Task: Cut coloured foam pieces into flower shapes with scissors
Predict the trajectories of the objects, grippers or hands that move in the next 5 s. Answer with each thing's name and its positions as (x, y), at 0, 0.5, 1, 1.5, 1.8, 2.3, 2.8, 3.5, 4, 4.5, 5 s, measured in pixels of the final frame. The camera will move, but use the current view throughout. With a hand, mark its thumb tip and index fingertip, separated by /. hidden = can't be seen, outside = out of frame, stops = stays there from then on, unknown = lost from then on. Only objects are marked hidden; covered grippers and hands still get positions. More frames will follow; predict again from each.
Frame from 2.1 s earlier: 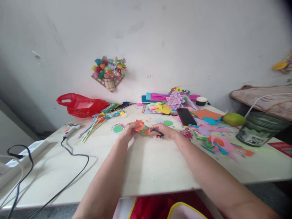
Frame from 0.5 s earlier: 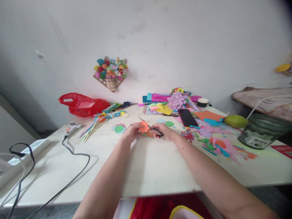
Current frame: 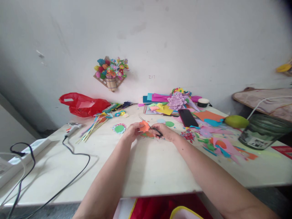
right hand: (149, 133)/(151, 133) (148, 133)/(151, 133) (147, 133)/(150, 133) (147, 134)/(150, 133) (147, 134)/(151, 133) (146, 134)/(151, 133) (149, 130)/(151, 128) (149, 131)/(150, 126) (151, 130)/(153, 133) stops

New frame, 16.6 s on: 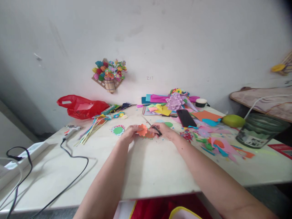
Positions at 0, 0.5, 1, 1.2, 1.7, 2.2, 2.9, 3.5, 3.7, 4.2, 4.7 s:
right hand: (148, 132)/(150, 130) (150, 130)/(150, 125) (149, 131)/(150, 129) (150, 131)/(151, 133) (151, 134)/(154, 136) stops

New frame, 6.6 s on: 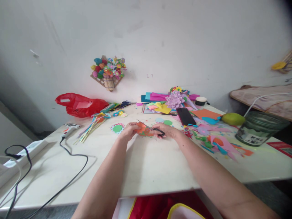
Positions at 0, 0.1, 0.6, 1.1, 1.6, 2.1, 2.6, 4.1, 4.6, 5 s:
right hand: (151, 133)/(155, 135) (151, 132)/(154, 135) (151, 133)/(154, 135) (152, 132)/(155, 134) (151, 130)/(154, 133) (150, 130)/(153, 134) (148, 129)/(151, 127) (148, 128)/(146, 127) stops

